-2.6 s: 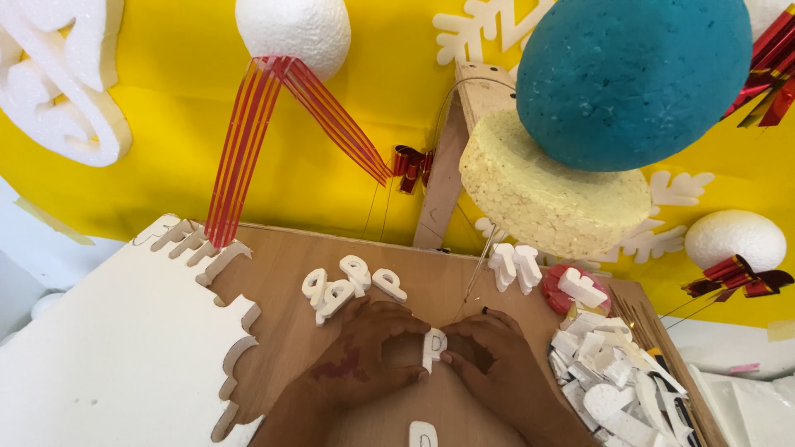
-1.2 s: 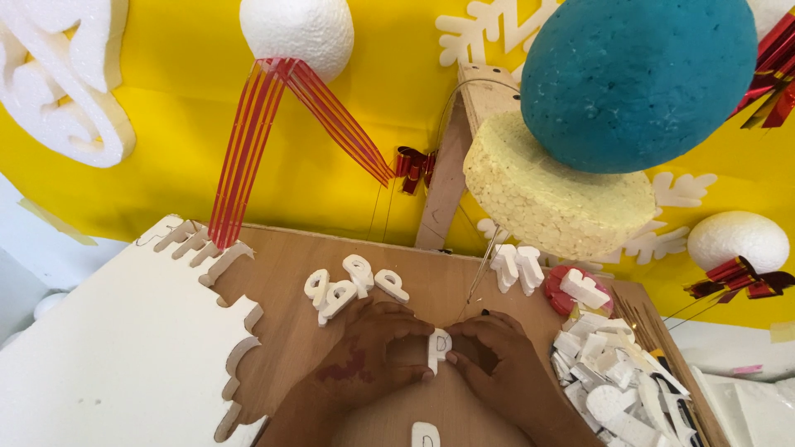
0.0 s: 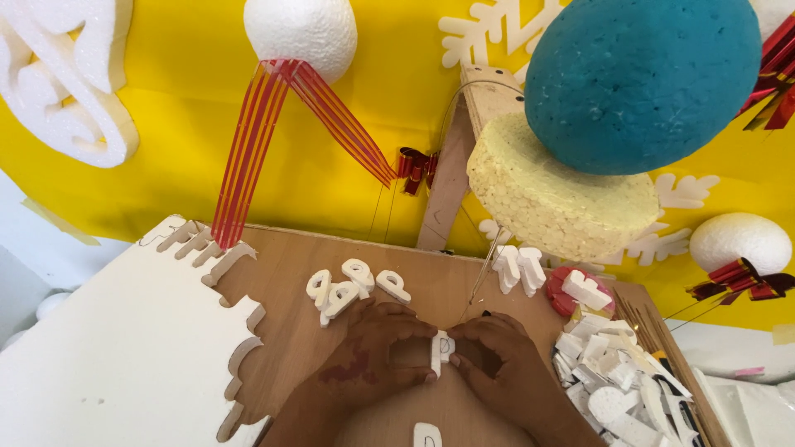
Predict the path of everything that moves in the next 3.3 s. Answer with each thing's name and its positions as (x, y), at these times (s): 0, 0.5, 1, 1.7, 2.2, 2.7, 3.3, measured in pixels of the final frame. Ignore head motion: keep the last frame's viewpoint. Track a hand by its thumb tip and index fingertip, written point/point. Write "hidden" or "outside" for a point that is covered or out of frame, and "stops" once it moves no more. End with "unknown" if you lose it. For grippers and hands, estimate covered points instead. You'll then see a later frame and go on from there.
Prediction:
white foam letter P: (442, 350) (441, 351) (442, 351) (440, 342) (432, 321) stops
left hand: (434, 381)/(438, 335) (434, 380)/(437, 335) (433, 378)/(436, 335) (429, 370)/(433, 327) (403, 337)/(429, 315) (411, 338)/(430, 309) (429, 332)/(435, 294)
right hand: (453, 359)/(448, 336) (446, 369)/(448, 351) (447, 367)/(449, 347) (446, 355)/(446, 341) (457, 341)/(448, 324) (456, 338)/(453, 317) (457, 331)/(449, 306)

